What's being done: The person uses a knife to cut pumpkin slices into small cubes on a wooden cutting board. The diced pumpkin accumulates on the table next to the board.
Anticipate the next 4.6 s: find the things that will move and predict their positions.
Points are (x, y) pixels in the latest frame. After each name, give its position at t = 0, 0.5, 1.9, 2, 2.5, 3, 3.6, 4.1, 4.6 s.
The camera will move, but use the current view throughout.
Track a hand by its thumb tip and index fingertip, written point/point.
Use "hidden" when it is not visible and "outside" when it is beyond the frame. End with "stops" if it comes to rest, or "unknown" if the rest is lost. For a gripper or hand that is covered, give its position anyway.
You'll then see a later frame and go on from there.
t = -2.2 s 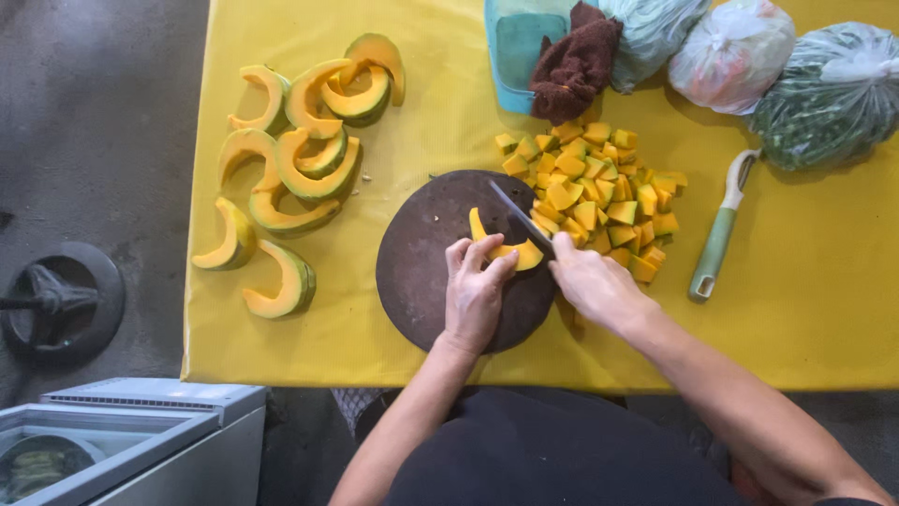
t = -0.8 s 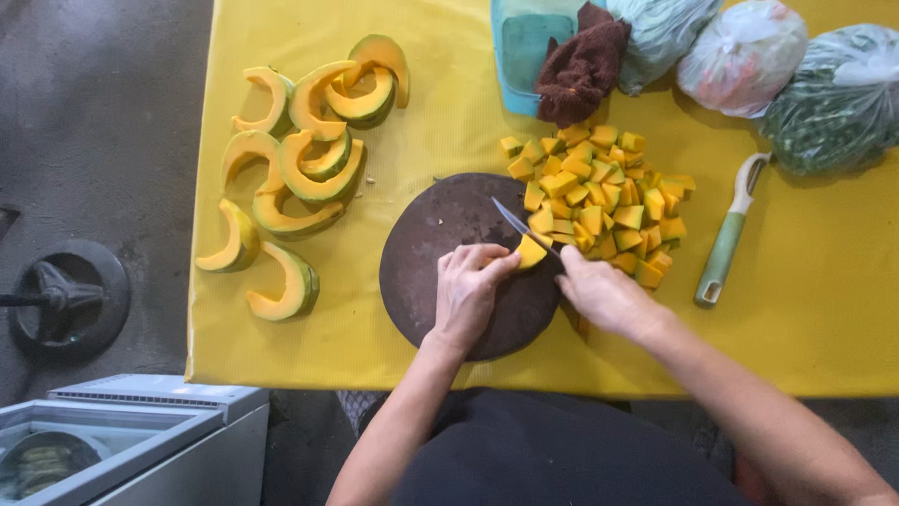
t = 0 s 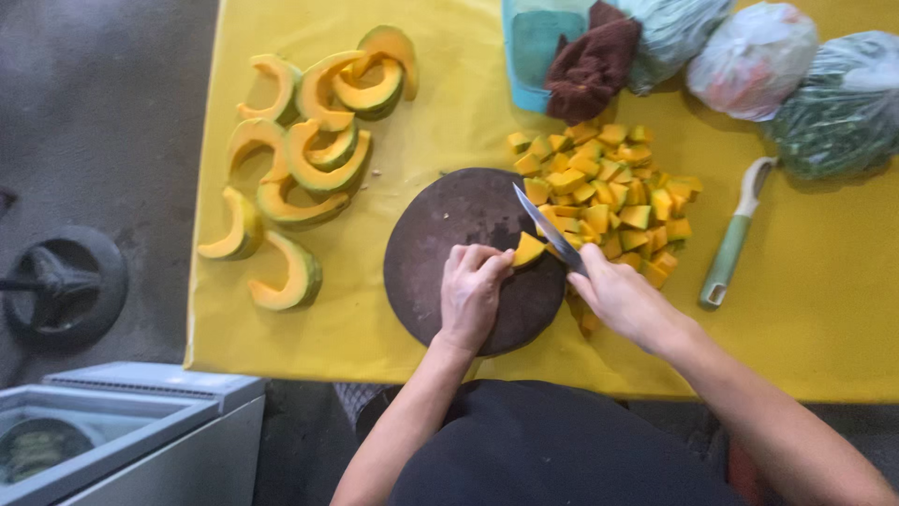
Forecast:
kitchen knife: (559, 243) (555, 252) (570, 287) (559, 276) (561, 283) (621, 261) (564, 273) (578, 282) (574, 267)
pumpkin slice: (518, 254) (518, 252) (514, 253) (515, 251) (513, 252) (501, 244) hidden hidden hidden
pumpkin slice: (372, 97) (372, 97) (372, 97) (372, 97) (372, 97) (372, 97) (387, 115) (526, 264) (512, 249)
pumpkin cube: hidden hidden (474, 187) (474, 187) (474, 187) (506, 199) hidden hidden hidden
left hand: (511, 264)/(511, 254) (507, 266)/(510, 255) (509, 264)/(509, 264) (509, 267)/(511, 263) (504, 265)/(506, 263) (507, 217)/(506, 183) (409, 128)/(400, 115) (524, 290)/(517, 255) (526, 278)/(522, 257)
right hand: (570, 275)/(590, 268) (555, 279)/(572, 273) (594, 324)/(612, 312) (581, 319)/(600, 311) (584, 322)/(597, 305) (613, 284)/(613, 276) (568, 300)/(582, 298) (600, 321)/(615, 313) (594, 311)/(609, 299)

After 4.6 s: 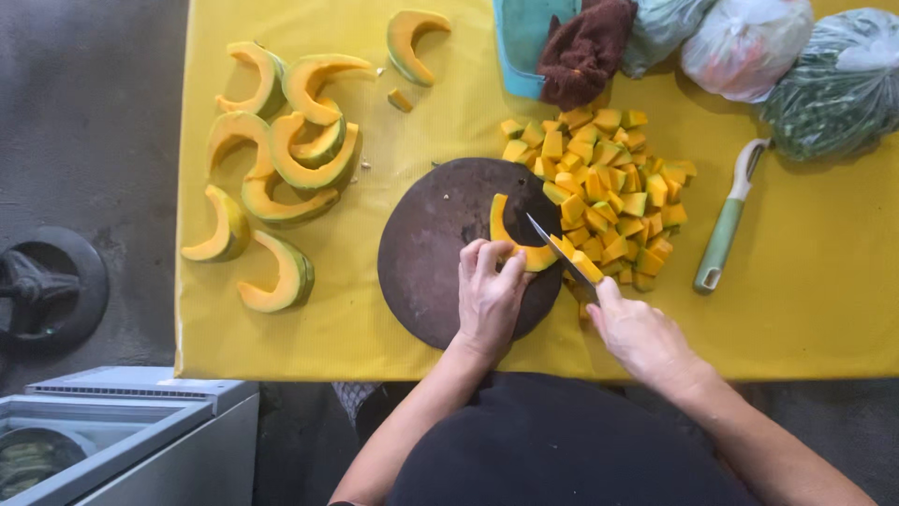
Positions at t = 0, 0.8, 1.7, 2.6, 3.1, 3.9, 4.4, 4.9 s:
kitchen knife: (573, 267) (575, 262) (591, 251) (552, 237) (550, 247) (546, 258) (557, 269) (563, 280)
pumpkin slice: (518, 254) (525, 247) (537, 242) (528, 263) (526, 262) (534, 259) (529, 254) (527, 256)
left hand: (527, 280)/(523, 259) (539, 268)/(543, 250) (537, 285)/(538, 267) (520, 293)/(516, 250) (522, 283)/(524, 266) (524, 275)/(530, 258) (517, 260)/(513, 254) (516, 258)/(512, 252)
right hand: (593, 311)/(608, 299) (588, 296)/(605, 285) (594, 282)/(606, 267) (559, 272)/(577, 263) (564, 281)/(582, 272) (558, 292)/(576, 285) (570, 306)/(590, 296) (586, 321)/(604, 310)

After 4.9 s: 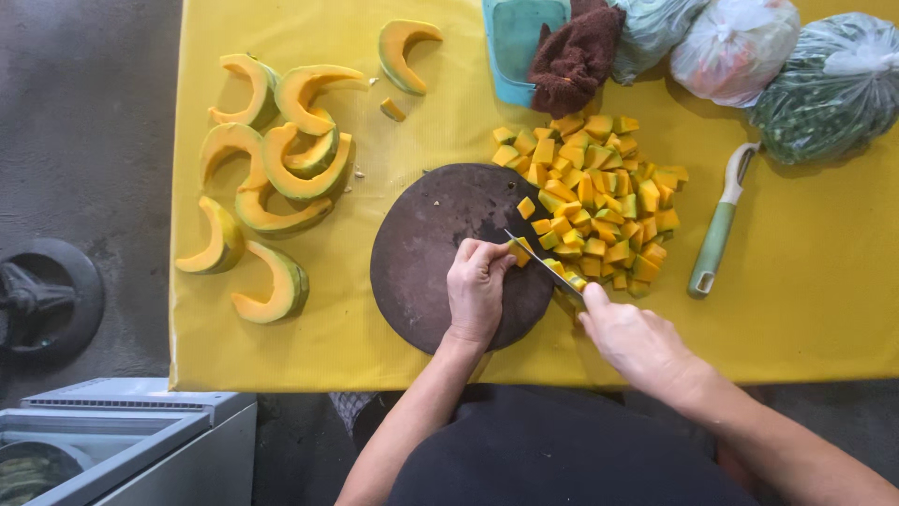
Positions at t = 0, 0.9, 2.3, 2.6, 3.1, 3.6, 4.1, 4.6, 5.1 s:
kitchen knife: (558, 277) (558, 282) (581, 264) (569, 280) (556, 273) (575, 251) (558, 271) (551, 257) (545, 258)
pumpkin slice: (393, 49) (393, 49) (503, 194) (511, 252) (511, 262) (501, 264) (510, 263) (506, 260) (501, 262)
left hand: (510, 257)/(506, 250) (511, 254)/(504, 251) (512, 238)/(504, 189) (504, 278)/(496, 236) (497, 279)/(498, 254) (502, 284)/(498, 259) (515, 285)/(511, 262) (507, 281)/(510, 258) (505, 280)/(509, 258)
right hand: (581, 316)/(598, 305) (564, 305)/(575, 299) (589, 288)/(604, 282) (588, 316)/(603, 308) (576, 312)/(590, 302) (580, 279)/(589, 278) (571, 310)/(589, 301) (565, 296)/(582, 287) (556, 293)/(573, 285)

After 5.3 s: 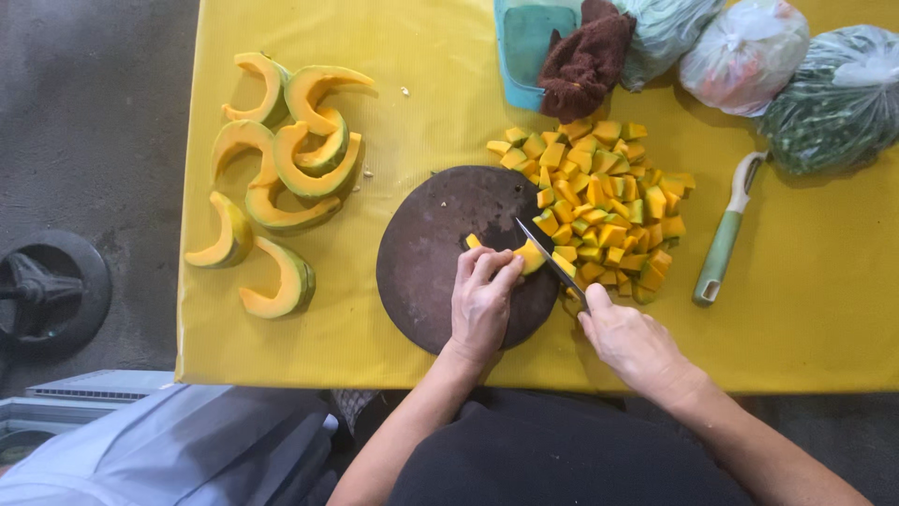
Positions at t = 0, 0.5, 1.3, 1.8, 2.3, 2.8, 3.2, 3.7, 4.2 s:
kitchen knife: (562, 273) (569, 262) (556, 267) (558, 270) (557, 268) (558, 257) (537, 263) (563, 291) (573, 279)
left hand: (518, 276)/(521, 255) (551, 277)/(533, 259) (529, 291)/(506, 247) (527, 288)/(506, 252) (525, 281)/(505, 254) (522, 282)/(508, 250) (516, 273)/(510, 253) (516, 270)/(503, 261) (524, 269)/(512, 231)
right hand: (581, 315)/(599, 304) (568, 286)/(573, 289) (571, 308)/(587, 299) (575, 314)/(592, 305) (579, 312)/(598, 305) (569, 299)/(588, 291) (560, 303)/(570, 293) (589, 335)/(606, 324) (573, 300)/(581, 297)

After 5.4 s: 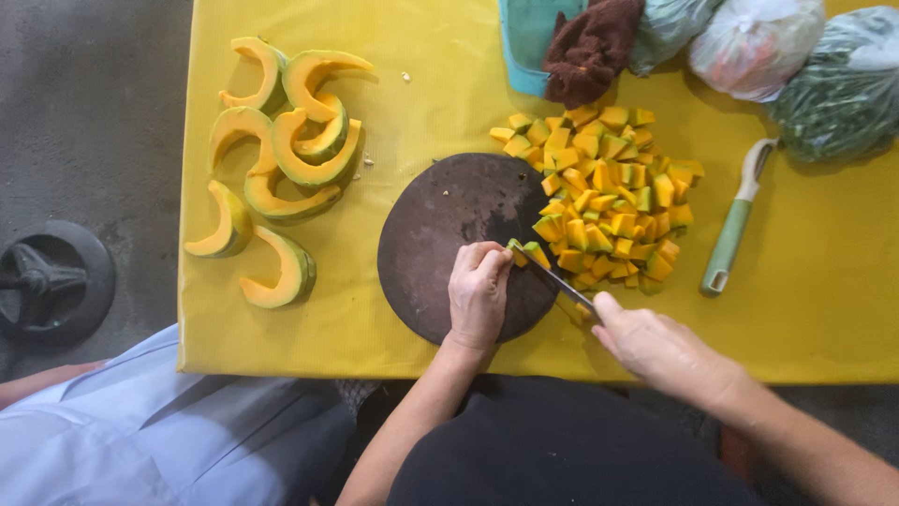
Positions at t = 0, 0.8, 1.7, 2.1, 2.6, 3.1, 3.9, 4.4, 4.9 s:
kitchen knife: (566, 287) (550, 295) (563, 252) (572, 252) (559, 243) stops
pumpkin slice: (299, 77) (299, 77) (461, 109) (508, 159) (534, 264) (531, 265) (532, 259) stops
pumpkin slice: (270, 74) (256, 71) (362, 88) stops
left hand: (508, 260)/(504, 257) (297, 85)/(223, 54) (441, 80)/(442, 40) (496, 161)/(508, 142) (511, 285)/(524, 267) (523, 286)/(525, 263) (531, 274)/(528, 261) (524, 271)/(527, 260) (521, 273)/(528, 260)
right hand: (592, 328)/(609, 315) (557, 324)/(570, 313) (576, 281)/(589, 275) (574, 276)/(588, 276) (581, 285)/(597, 276) (581, 288)/(592, 281) (575, 289)/(589, 278) (575, 285)/(591, 278) (568, 282)/(586, 275)

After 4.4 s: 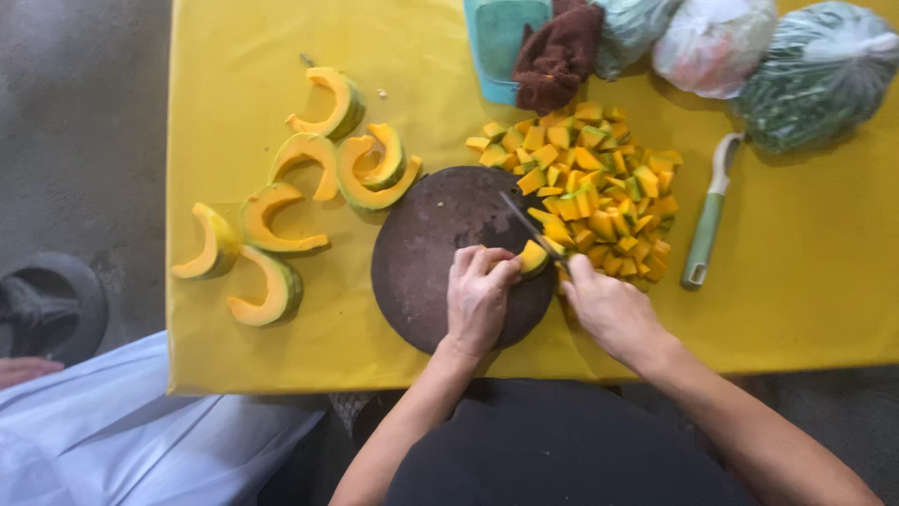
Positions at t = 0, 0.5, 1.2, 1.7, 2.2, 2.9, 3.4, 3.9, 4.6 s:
kitchen knife: (546, 245) (547, 248) (551, 247) (550, 240) (547, 240) (552, 265) (529, 240) (540, 255) (530, 264)
pumpkin slice: (525, 260) (527, 259) (528, 258) (528, 256) (526, 257) (523, 254) (515, 245) (521, 244) hidden
left hand: (516, 273)/(518, 261) (513, 275)/(519, 261) (519, 275)/(518, 264) (513, 275)/(518, 260) (519, 274)/(517, 263) (523, 271)/(515, 265) (510, 258)/(506, 252) (519, 254)/(515, 253) (363, 174)/(312, 160)
right hand: (567, 285)/(583, 276) (560, 282)/(577, 275) (573, 288)/(588, 278) (560, 275)/(576, 265) (559, 274)/(575, 264) (569, 304)/(585, 292) (547, 273)/(563, 262) (579, 294)/(579, 283) (537, 295)/(557, 288)

